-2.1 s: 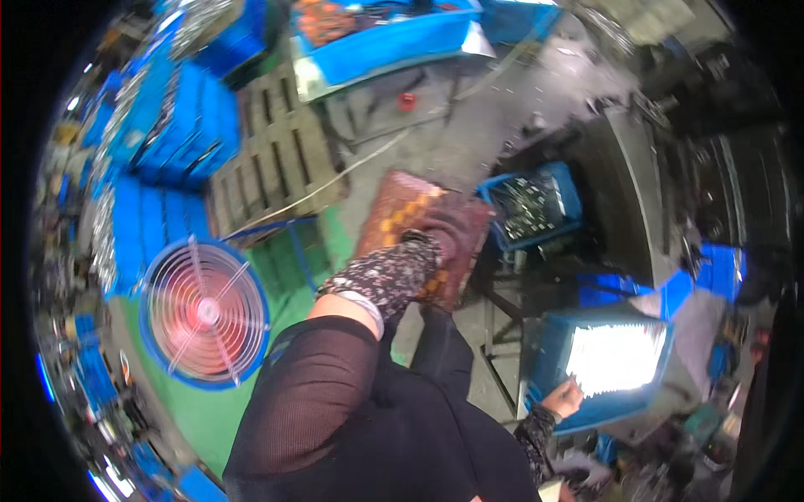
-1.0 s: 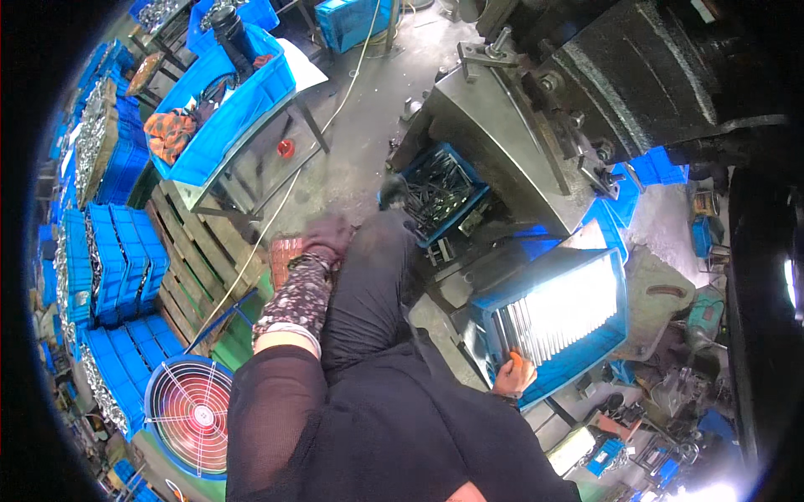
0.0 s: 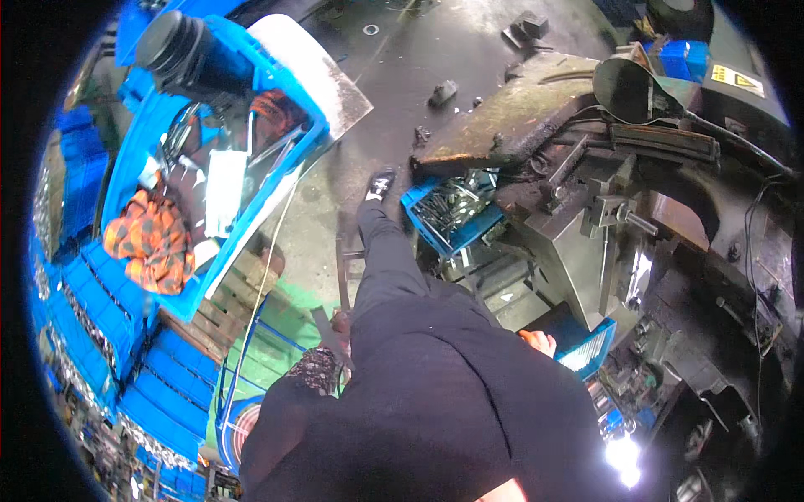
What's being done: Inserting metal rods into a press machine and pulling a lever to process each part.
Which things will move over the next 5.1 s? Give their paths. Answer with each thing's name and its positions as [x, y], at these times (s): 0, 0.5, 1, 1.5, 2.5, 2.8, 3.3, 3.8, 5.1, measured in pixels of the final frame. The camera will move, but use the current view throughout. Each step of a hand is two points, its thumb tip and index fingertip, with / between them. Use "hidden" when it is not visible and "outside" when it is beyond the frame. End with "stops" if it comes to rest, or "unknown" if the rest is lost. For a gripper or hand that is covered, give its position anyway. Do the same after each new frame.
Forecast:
thin flat-tipped metal tool: hidden hidden [597, 252] [597, 252] [597, 252] [583, 259] [577, 300] [577, 269] [593, 268]
shiny metal tube: hidden hidden hidden hidden hidden hidden [605, 351] [575, 269] [618, 280]
left hand: [355, 312]/[338, 313] [344, 290]/[330, 288] [321, 246]/[308, 241] [508, 179]/[505, 156] [600, 211]/[608, 205] [586, 234]/[589, 228] [553, 310]/[553, 296] [558, 288]/[558, 275] [573, 281]/[569, 271]
right hand: [518, 342]/[520, 334] [512, 335]/[513, 327] [526, 353]/[527, 349] [542, 388]/[548, 385] [570, 348]/[566, 353] [573, 351]/[569, 355] [604, 381]/[600, 381] [577, 307]/[574, 306] [621, 296]/[620, 291]

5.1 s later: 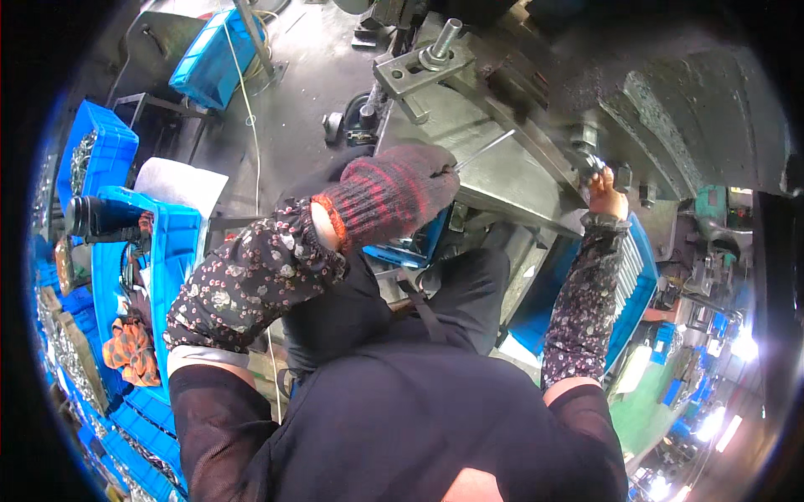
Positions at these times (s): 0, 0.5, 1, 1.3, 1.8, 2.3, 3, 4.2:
thin flat-tipped metal tool: [484, 149] [501, 161] [472, 179] [485, 194] [476, 196] [544, 268] [508, 182] [536, 121]
left hand: [445, 179]/[444, 175] [470, 193]/[464, 190] [456, 213]/[455, 203] [470, 229]/[462, 218] [444, 226]/[441, 222] [515, 302]/[501, 297] [482, 230]/[479, 221] [536, 159]/[534, 146]
right hand: [608, 175]/[603, 171] [594, 158]/[594, 164] [618, 223]/[612, 221] [620, 307]/[619, 307] [614, 303]/[614, 311] [575, 372]/[588, 369] [584, 328]/[585, 337] [628, 251]/[625, 251]

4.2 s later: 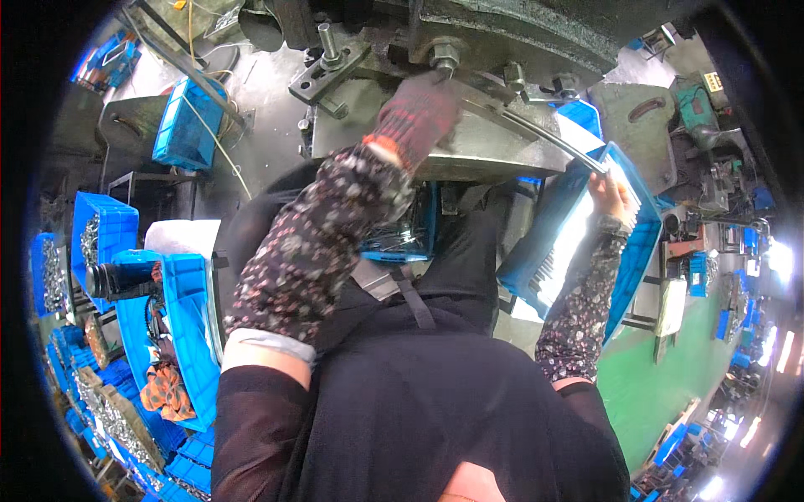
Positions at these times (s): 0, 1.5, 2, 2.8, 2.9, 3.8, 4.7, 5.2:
thin flat-tipped metal tool: [448, 75] [428, 128] [423, 124] [416, 147] [431, 144] [441, 117] [442, 99] [449, 88]
shiny metal tube: [553, 139] [548, 104] [535, 93] hidden hidden hidden hidden hidden
shiny metal tube: hidden hidden hidden hidden hidden [604, 260] [505, 144] [521, 109]
left hand: [453, 107]/[451, 97] [418, 166]/[417, 155] [417, 167]/[420, 145] [400, 179]/[398, 171] [408, 179]/[408, 172] [420, 151]/[418, 145] [424, 161]/[426, 144] [446, 128]/[447, 124]
right hand: [609, 173]/[606, 174] [550, 95]/[553, 95] [541, 94]/[545, 94] [623, 220]/[625, 219] [622, 252]/[623, 255] [627, 273]/[626, 278] [552, 169]/[544, 175] [577, 142]/[574, 140]

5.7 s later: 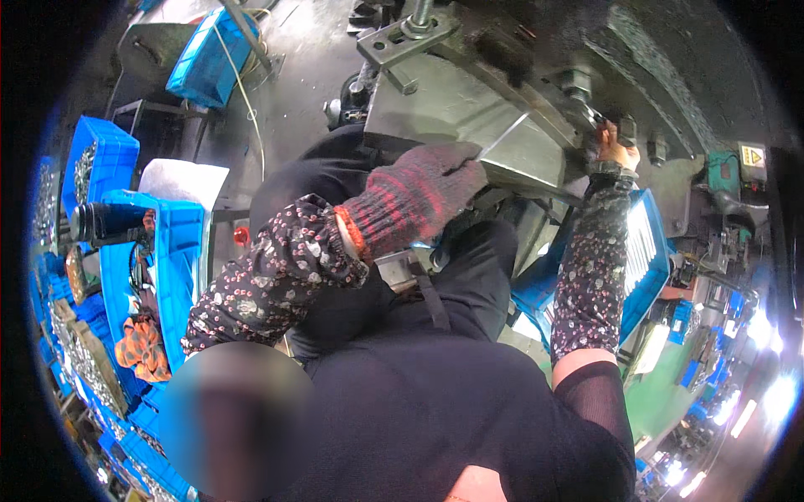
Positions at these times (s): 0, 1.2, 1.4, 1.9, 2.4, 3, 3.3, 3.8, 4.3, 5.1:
thin flat-tipped metal tool: [502, 137] [505, 150] [504, 150] [508, 167] [519, 127] [526, 105] [523, 109] [517, 116] [510, 125] [509, 142]
shiny metal tube: hidden hidden hidden hidden [623, 295] [594, 188] [562, 176] [591, 197] [587, 128] [582, 126]
left hand: [479, 178]/[479, 170] [471, 197]/[469, 184] [474, 202]/[479, 175] [466, 205]/[467, 185] [463, 175]/[480, 153] [503, 145]/[499, 141] [499, 155]/[496, 141] [534, 155]/[535, 137] [468, 177]/[476, 158] [474, 196]/[479, 166]
right hand: [608, 126]/[609, 126] [596, 113]/[602, 116] [597, 123]/[607, 122] [613, 303]/[614, 308] [634, 304]/[627, 312] [618, 216]/[614, 222] [587, 204]/[582, 207] [601, 206]/[599, 205] [627, 156]/[622, 154] [596, 127]/[596, 132]

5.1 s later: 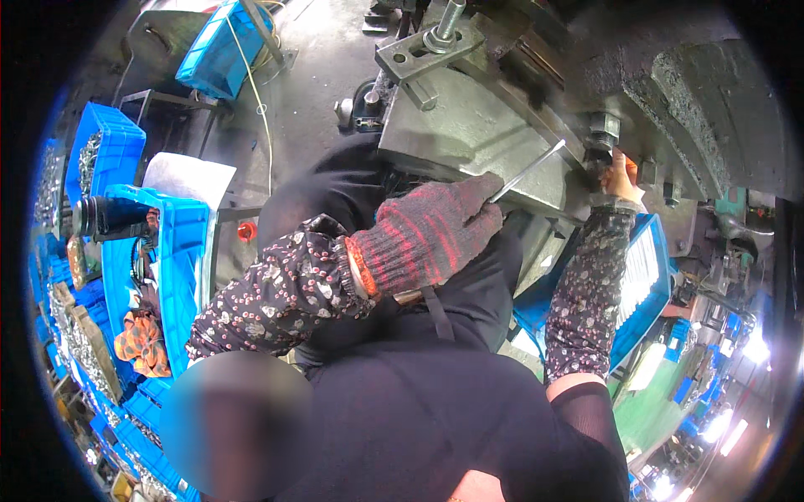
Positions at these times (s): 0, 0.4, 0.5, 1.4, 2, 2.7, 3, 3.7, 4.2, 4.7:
thin flat-tipped metal tool: [526, 171] [527, 176] [525, 176] [531, 194] [554, 140] [533, 122] [550, 139] [541, 135] [541, 180] [494, 176]
shiny metal tube: [599, 156] hidden hidden hidden hidden [613, 154] [613, 154] [613, 154] [534, 127] [493, 225]
shiny metal tube: hidden hidden hidden [600, 325] [637, 317] [591, 203] [589, 199] [582, 205] [605, 227] [617, 158]
left hand: [487, 225]/[493, 192] [491, 225]/[491, 206] [492, 222]/[489, 208] [483, 230]/[486, 205] [511, 177]/[511, 161] [518, 159]/[508, 161] [540, 174]/[530, 178] [513, 182]/[508, 163] [507, 224]/[496, 217] [457, 216]/[446, 202]
right hand: [610, 150]/[610, 154] [612, 141]/[613, 146] [609, 136]/[611, 141] [601, 327]/[602, 333] [657, 340]/[652, 344] [602, 226]/[597, 227] [597, 226]/[595, 224] [601, 230]/[594, 237] [626, 245]/[618, 240] [626, 147]/[623, 150]

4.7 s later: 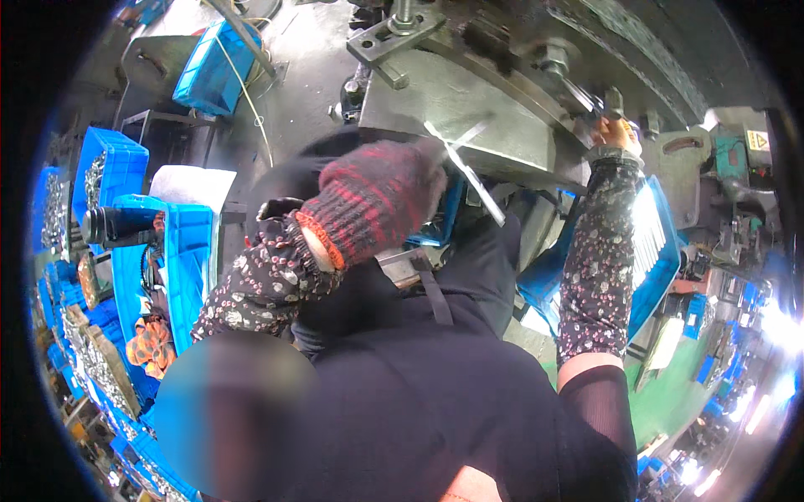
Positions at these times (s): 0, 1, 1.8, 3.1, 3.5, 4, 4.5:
thin flat-tipped metal tool: [467, 136] [478, 144] [490, 153] [505, 88] [507, 101] [508, 98] hidden
shiny metal tube: hidden hidden hidden [582, 155] [563, 152] [556, 145] [579, 160]
left hand: [435, 177]/[425, 167] [451, 183]/[445, 176] [453, 188]/[453, 170] [493, 122]/[492, 111] [482, 162]/[484, 156] [471, 154]/[475, 138] [542, 124]/[538, 111]
right hand: [609, 107]/[607, 111] [590, 100]/[595, 100] [639, 269]/[637, 269] [626, 198]/[619, 204] [603, 196]/[601, 195] [596, 191]/[590, 193] [618, 188]/[613, 190]

